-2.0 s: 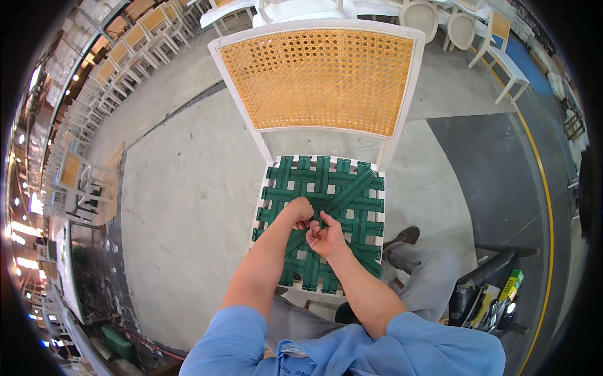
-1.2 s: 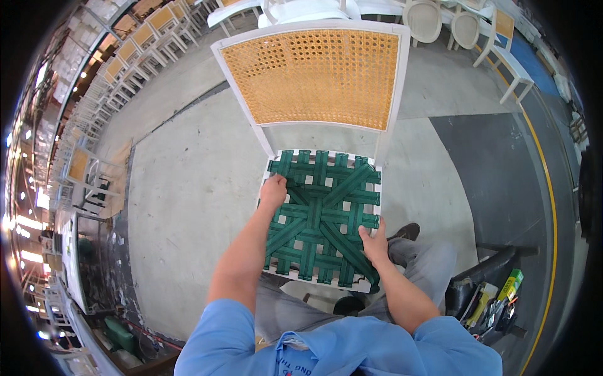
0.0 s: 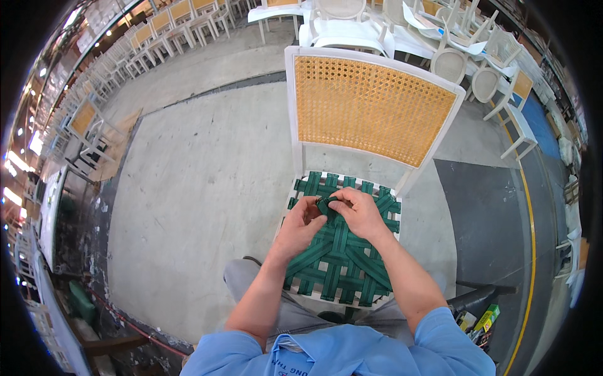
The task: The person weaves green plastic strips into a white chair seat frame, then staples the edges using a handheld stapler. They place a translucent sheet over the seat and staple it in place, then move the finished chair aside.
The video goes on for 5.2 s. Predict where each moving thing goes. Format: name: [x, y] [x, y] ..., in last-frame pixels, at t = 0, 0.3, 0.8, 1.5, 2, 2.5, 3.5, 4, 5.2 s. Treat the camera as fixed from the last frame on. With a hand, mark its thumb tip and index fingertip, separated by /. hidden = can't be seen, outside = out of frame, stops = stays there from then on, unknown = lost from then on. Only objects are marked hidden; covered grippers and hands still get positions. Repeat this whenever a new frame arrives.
long green webbing strap: [337, 228] [332, 232] [331, 231] [331, 216] [339, 220] [350, 245] [340, 223] stops
yellow pneumatic staple gun: [466, 321] [466, 321] hidden hidden hidden [473, 320] [313, 170] [309, 171] [304, 172]
left hand: [323, 211]/[325, 208] [314, 210]/[317, 212] [314, 219]/[312, 214] [305, 192]/[299, 179] [316, 192]/[312, 177] [313, 191]/[312, 178] [311, 193]/[307, 178] [308, 192]/[305, 178] [305, 195]/[305, 186]
right hand: [332, 204]/[332, 198] [327, 211]/[327, 204] [326, 214]/[324, 210] [310, 177]/[311, 176] [328, 168]/[331, 163] [469, 325]/[470, 328] [315, 171]/[321, 169] [305, 170]/[312, 169] [302, 172]/[309, 173]

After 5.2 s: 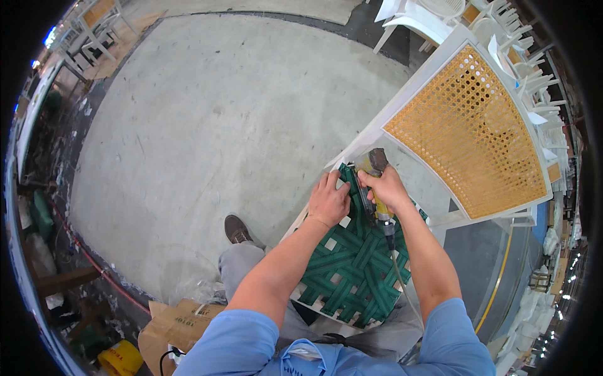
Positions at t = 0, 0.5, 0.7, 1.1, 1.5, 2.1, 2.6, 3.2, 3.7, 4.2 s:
white chair with cane back and green webbed seat: [377, 207] [377, 207] [377, 207] [377, 207] [377, 207] [391, 187] [378, 188] [390, 187] [382, 170] [392, 172]
long green webbing strap: [364, 237] [369, 260] [369, 260] [369, 260] [369, 260] [369, 260] [369, 260] [373, 270] [362, 280] [363, 265]
yellow pneumatic staple gun: [375, 185] [402, 201] [459, 281] outside [421, 365] stops
left hand: [345, 196]/[348, 184] [344, 192]/[346, 178] [348, 183]/[345, 167] [347, 171]/[345, 154] [340, 301]/[336, 304] [340, 299]/[329, 301] [342, 291]/[338, 290] [342, 296]/[345, 291] [363, 268]/[372, 275] [357, 290]/[362, 297]
right hand: [359, 172]/[363, 175] [390, 189]/[391, 186] [450, 266]/[450, 256] [440, 372]/[437, 371] [427, 352]/[421, 351] [405, 267]/[408, 266] [389, 264]/[384, 259] [367, 278]/[366, 277] [368, 314]/[362, 315] [356, 254]/[347, 264]

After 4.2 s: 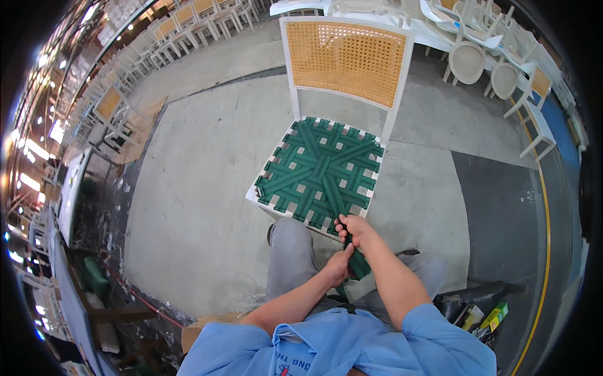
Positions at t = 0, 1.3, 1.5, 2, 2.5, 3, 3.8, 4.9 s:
long green webbing strap: [341, 212] [344, 228] [343, 227] [345, 227] [347, 229] [344, 230] [352, 229] [350, 221]
yellow pneumatic staple gun: [470, 318] [470, 318] [470, 318] [470, 318] [470, 318] [466, 325] [386, 241] [351, 236]
left hand: [352, 242]/[363, 251] [310, 212]/[316, 235] [310, 212]/[315, 233] [359, 246]/[349, 259] [352, 250]/[344, 256] [357, 249]/[347, 259] [357, 249]/[352, 259] [355, 255]/[355, 258]
right hand: [340, 212]/[336, 221] [355, 261]/[353, 272] [353, 256]/[354, 265] [348, 257]/[350, 256] [352, 254]/[354, 250] [461, 332]/[467, 335] [388, 236]/[393, 236] [345, 235]/[355, 235]

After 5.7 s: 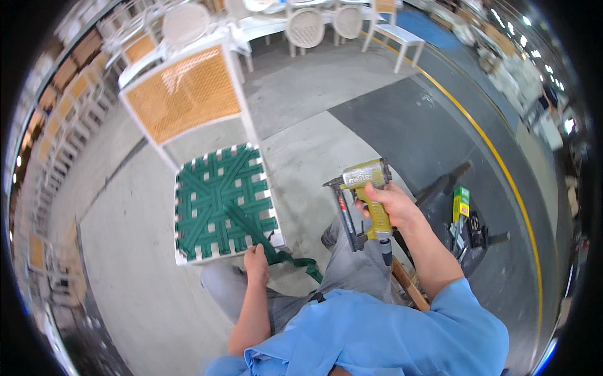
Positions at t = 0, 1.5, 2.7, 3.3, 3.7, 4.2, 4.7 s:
yellow pneumatic staple gun: [364, 199] [347, 205] [330, 205] [345, 201] [360, 183] [351, 200] [434, 196]
strip of metal staples: [457, 235] [458, 238] [325, 195] [337, 188] hidden hidden hidden
left hand: [262, 242]/[259, 242] [334, 213]/[344, 205] [361, 228]/[344, 208] [346, 215]/[353, 206] [366, 247]/[348, 225] [353, 209]/[348, 209] [290, 241]/[292, 240]
right hand: [367, 186]/[357, 188] [457, 246]/[460, 245] [342, 204]/[337, 193] [357, 179]/[342, 197] [374, 154]/[359, 167] [358, 191]/[345, 193] [434, 196]/[442, 191]

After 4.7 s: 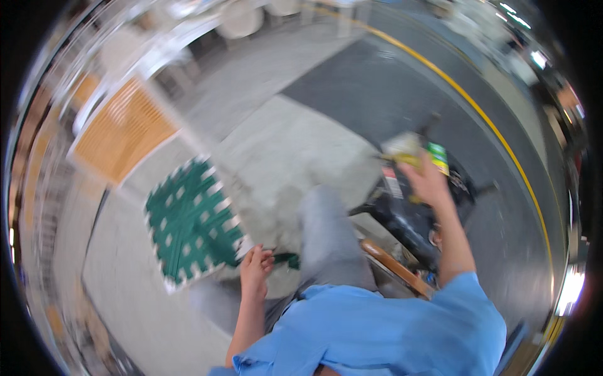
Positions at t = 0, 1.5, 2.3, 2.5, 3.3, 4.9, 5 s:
long green webbing strap: [229, 256] [236, 240] [236, 236] [240, 241] stops
yellow pneumatic staple gun: [403, 167] [416, 198] [416, 198] [416, 198] [416, 198] [431, 187] [428, 182]
left hand: [260, 246]/[263, 243] [271, 249]/[278, 247] [211, 247]/[225, 258] [212, 248]/[225, 258] [214, 249]/[223, 252] [264, 246]/[266, 255] [264, 246]/[266, 256]
right hand: [404, 167]/[413, 158] [227, 227]/[231, 240] [263, 248]/[271, 257] [269, 251]/[278, 261] [266, 250]/[272, 252] [425, 187]/[427, 177] [422, 185]/[424, 175]

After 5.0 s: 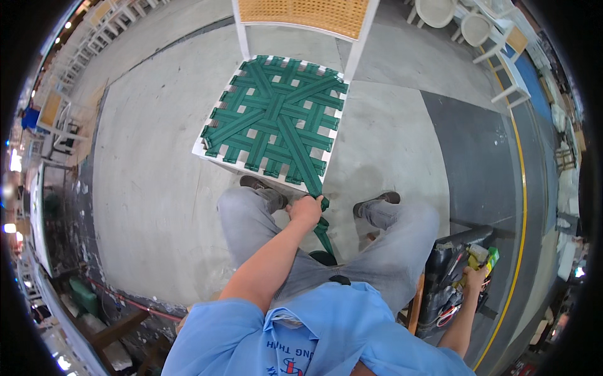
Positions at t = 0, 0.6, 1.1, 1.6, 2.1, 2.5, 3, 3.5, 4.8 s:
long green webbing strap: [309, 175] [316, 171] [318, 170] [315, 169] [312, 168] [295, 169] [302, 165] [301, 163] [293, 165]
yellow pneumatic staple gun: [473, 263] [343, 185] [330, 180] [326, 184] [345, 181] [343, 184] [329, 182] [326, 183] [467, 282]
left hand: [320, 196]/[310, 204] [325, 194]/[316, 200] [327, 196]/[319, 200] [326, 196]/[318, 199] [328, 192]/[325, 198] [299, 150]/[305, 158] [306, 148]/[312, 157] [305, 146]/[311, 157] [300, 173]/[293, 163]
right hand: [465, 261]/[471, 255] [333, 177]/[338, 177] [317, 174]/[328, 174] [312, 180]/[325, 179] [337, 172]/[341, 172] [334, 175]/[340, 176] [319, 173]/[327, 175] [313, 178]/[323, 181] [468, 269]/[465, 269]

